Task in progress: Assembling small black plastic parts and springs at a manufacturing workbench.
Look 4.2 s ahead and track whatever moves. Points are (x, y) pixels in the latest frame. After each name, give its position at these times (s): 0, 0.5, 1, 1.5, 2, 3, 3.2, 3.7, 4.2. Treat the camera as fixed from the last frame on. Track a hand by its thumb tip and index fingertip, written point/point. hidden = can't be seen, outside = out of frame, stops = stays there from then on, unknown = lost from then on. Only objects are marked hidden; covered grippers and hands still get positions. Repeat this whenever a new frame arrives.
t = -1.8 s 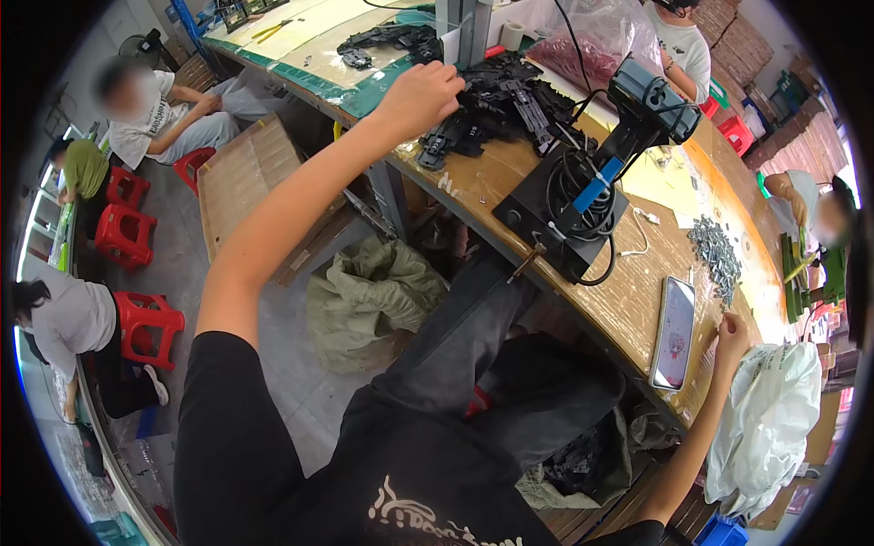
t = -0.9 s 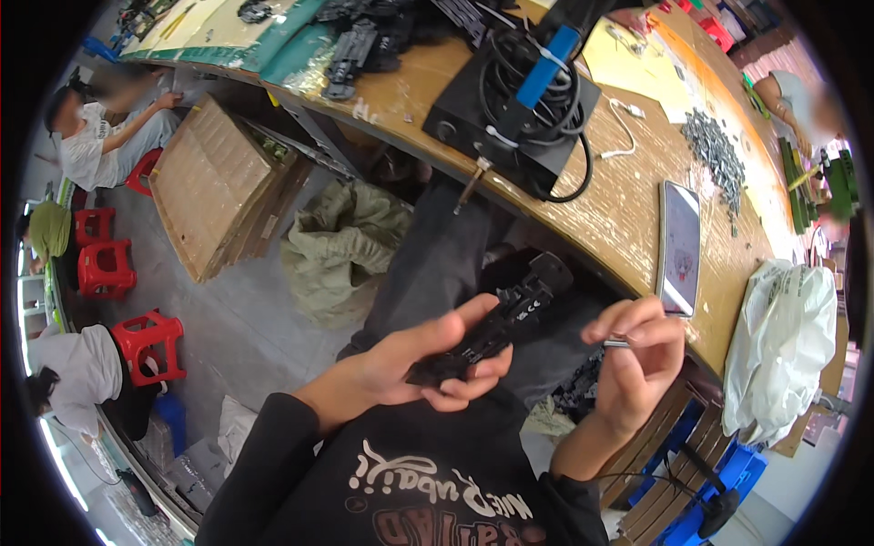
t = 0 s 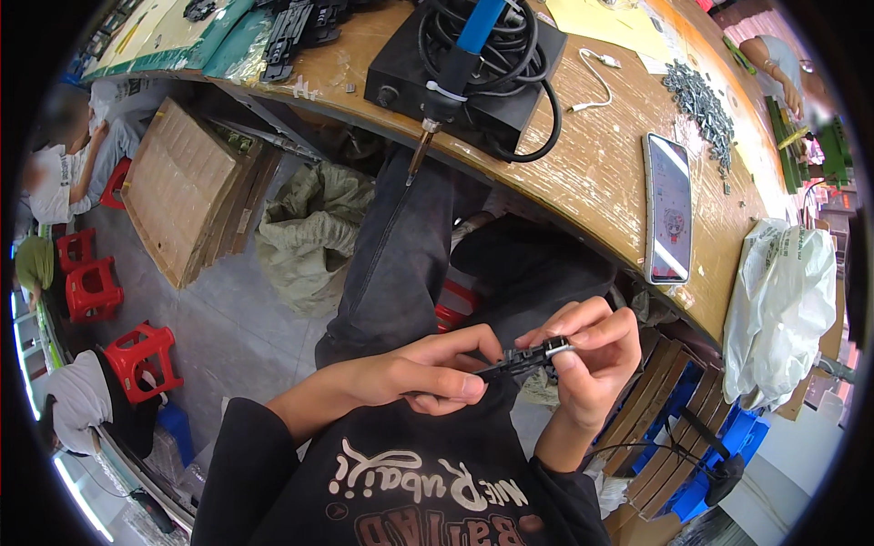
black plastic toy car chassis: (498, 366) (523, 363) (511, 366) (490, 344) (494, 348) (494, 353) (497, 353) (501, 349) (402, 387)
small silver metal piece: (559, 348) (619, 324) (579, 327) (538, 328) (548, 316) (547, 332) (550, 333) (549, 330) (470, 387)
left hand: (480, 384)/(494, 373) (492, 384)/(507, 370) (490, 381)/(503, 368) (485, 357)/(500, 346) (486, 355)/(503, 346) (475, 367)/(492, 354) (477, 368)/(494, 355) (483, 367)/(496, 355) (427, 379)/(474, 398)
right hand: (553, 353)/(580, 338) (623, 328)/(637, 321) (675, 232)/(683, 226) (536, 340)/(553, 325) (544, 325)/(566, 311) (545, 339)/(567, 327) (546, 340)/(568, 326) (547, 337)/(569, 325) (477, 391)/(491, 378)

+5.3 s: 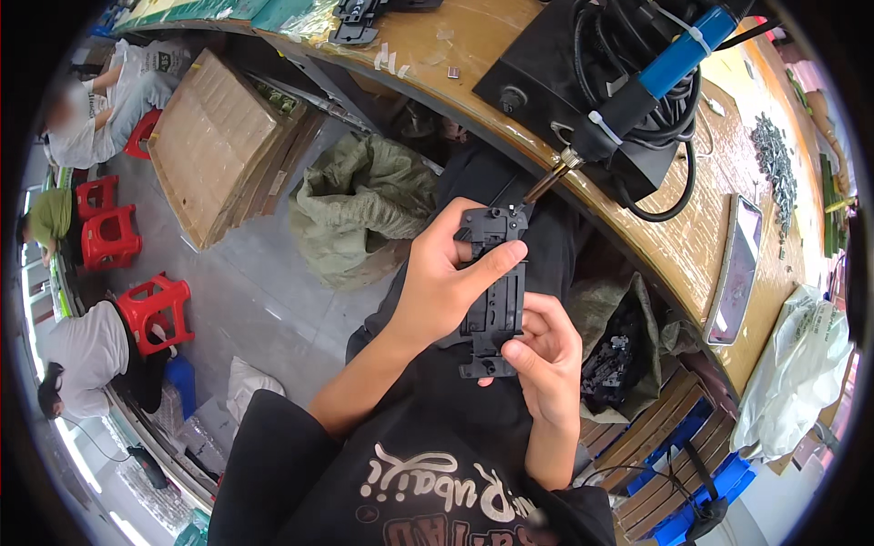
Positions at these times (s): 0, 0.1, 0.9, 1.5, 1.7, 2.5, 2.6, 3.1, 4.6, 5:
black plastic toy car chassis: (493, 292) (497, 291) (491, 284) (493, 284) (489, 281) (489, 281) (488, 282) (492, 303) (539, 394) (545, 407)
small silver metal piece: (512, 209) (517, 209) hidden hidden hidden hidden hidden hidden (575, 352) (586, 372)
left hand: (517, 251)/(499, 231) (522, 250)/(504, 230) (509, 278)/(499, 221) (513, 275)/(502, 219) (510, 269)/(496, 222) (507, 267)/(496, 220) (504, 272)/(495, 224) (512, 294)/(501, 238) (543, 416)/(568, 342) (550, 429)/(585, 358)
right hand: (505, 346)/(509, 298) (507, 348)/(511, 299) (491, 300)/(498, 283) (499, 296)/(501, 278) (494, 294)/(500, 277) (500, 287)/(500, 275) (496, 289)/(497, 277) (497, 315)/(502, 299) (521, 438)/(545, 397) (613, 456)/(632, 400)

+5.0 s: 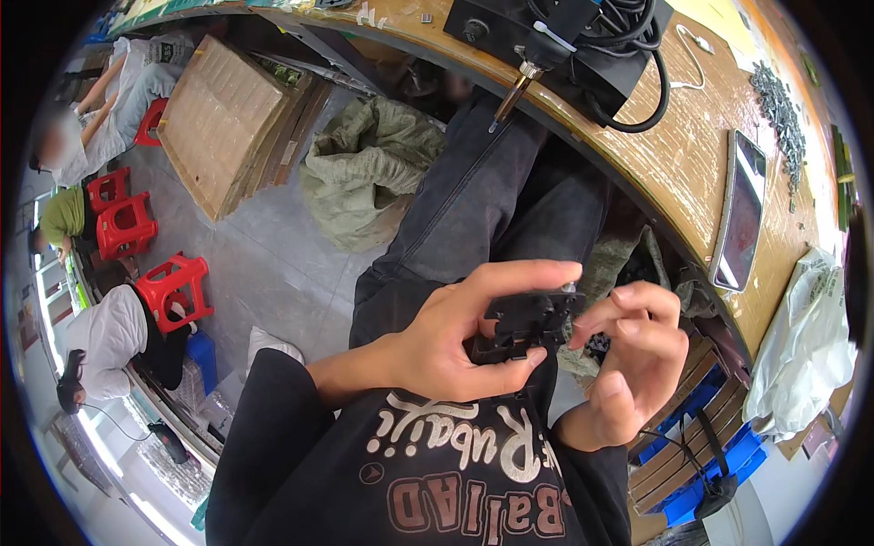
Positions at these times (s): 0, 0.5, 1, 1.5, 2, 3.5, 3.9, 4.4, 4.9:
black plastic toy car chassis: (526, 325) (537, 350) (531, 328) (527, 315) (546, 291) hidden hidden hidden hidden
small silver metal piece: (568, 288) (569, 279) (569, 271) (570, 264) (580, 255) hidden hidden hidden hidden
black plastic toy car chassis: outside outside outside outside outside outside outside (220, 11) (574, 286)
left hand: (536, 356)/(561, 266) (536, 373)/(582, 304) (528, 362)/(564, 284) (527, 344)/(555, 258) (548, 312)/(554, 228) outside outside (178, 62)/(182, 27) (528, 245)/(574, 217)
right hand: (604, 387)/(622, 322) (624, 292)/(556, 287) (641, 324)/(616, 310) (667, 331)/(641, 325) (535, 337)/(538, 319) (759, 124)/(762, 123) (770, 139)/(769, 137) (776, 182)/(779, 179) (721, 265)/(739, 259)

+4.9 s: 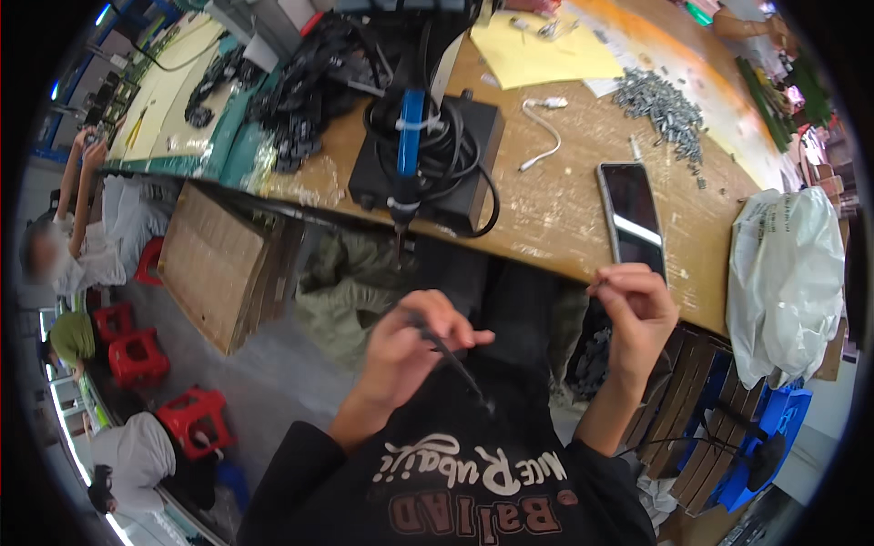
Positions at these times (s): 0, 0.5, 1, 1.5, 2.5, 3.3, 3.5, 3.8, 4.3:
black plastic toy car chassis: (451, 358) (458, 379) (465, 385) (462, 387) (459, 359) (404, 317) stops
small silver metal piece: (597, 285) (526, 343) (512, 351) (509, 352) hidden (413, 264) stops
left hand: (406, 344)/(441, 317) (478, 346)/(493, 370) (493, 352)/(501, 388) (489, 354)/(496, 391) (465, 370)/(492, 360) (410, 292)/(402, 294) stops
right hand: (600, 291)/(612, 279) (525, 351)/(541, 339) (512, 361)/(531, 350) (508, 358)/(528, 350) (485, 366)/(487, 351) (438, 362)/(437, 337) stops

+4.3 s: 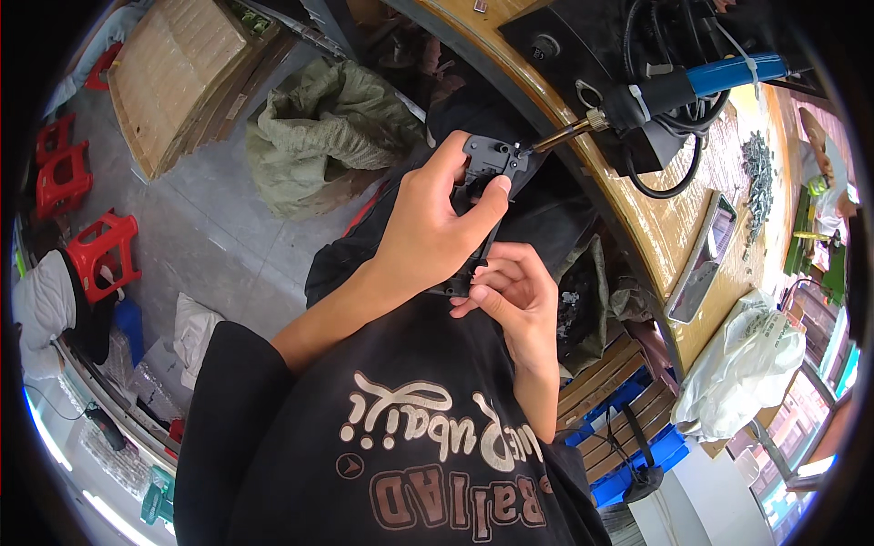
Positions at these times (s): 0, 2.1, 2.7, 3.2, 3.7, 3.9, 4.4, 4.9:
black plastic toy car chassis: (481, 213) (476, 215) (463, 215) (475, 212) (481, 209) (482, 207) (482, 208) (476, 210)
small silver metal piece: (516, 146) (511, 143) (498, 145) (512, 144) stops
left hand: (503, 183)/(478, 180) (496, 184)/(479, 176) (485, 185)/(467, 181) (495, 181)/(475, 178) (502, 177)/(485, 172) (505, 177)/(485, 172) (508, 177)/(486, 172) (502, 196)/(488, 175)

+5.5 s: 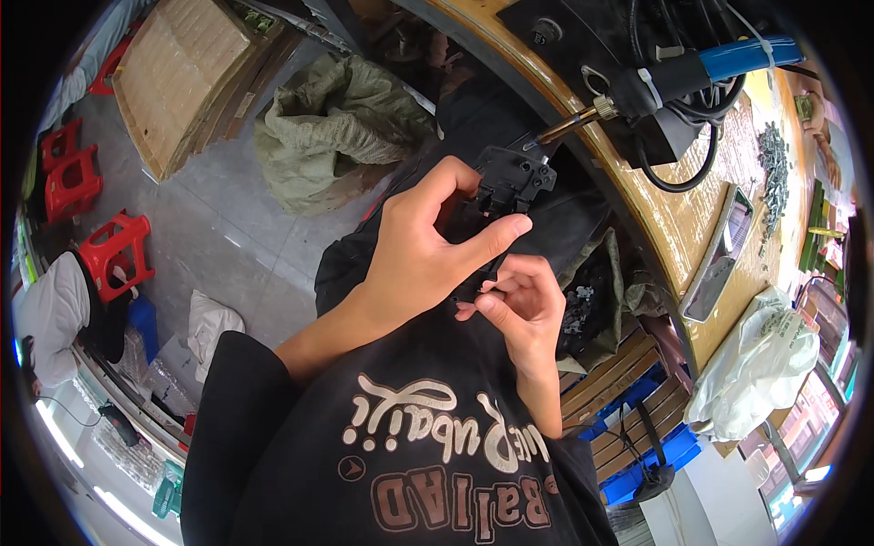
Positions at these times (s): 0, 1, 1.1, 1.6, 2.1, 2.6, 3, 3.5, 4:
black plastic toy car chassis: (494, 218) (492, 208) (492, 208) (521, 300) (559, 306) hidden hidden hidden hidden
small silver metal piece: hidden hidden hidden (566, 313) (585, 320) hidden hidden hidden hidden
left hand: (509, 219)/(473, 201) (512, 212)/(466, 205) (512, 214)/(467, 206) (523, 311)/(512, 276) (544, 327)/(545, 291) outside unknown
right hand: (480, 303)/(493, 266) (478, 296)/(492, 256) (478, 296)/(491, 258) (499, 295)/(512, 276) (531, 295)/(548, 281) (565, 338)/(571, 339) (633, 372)/(642, 373) (761, 220)/(766, 211) (751, 195)/(756, 193)

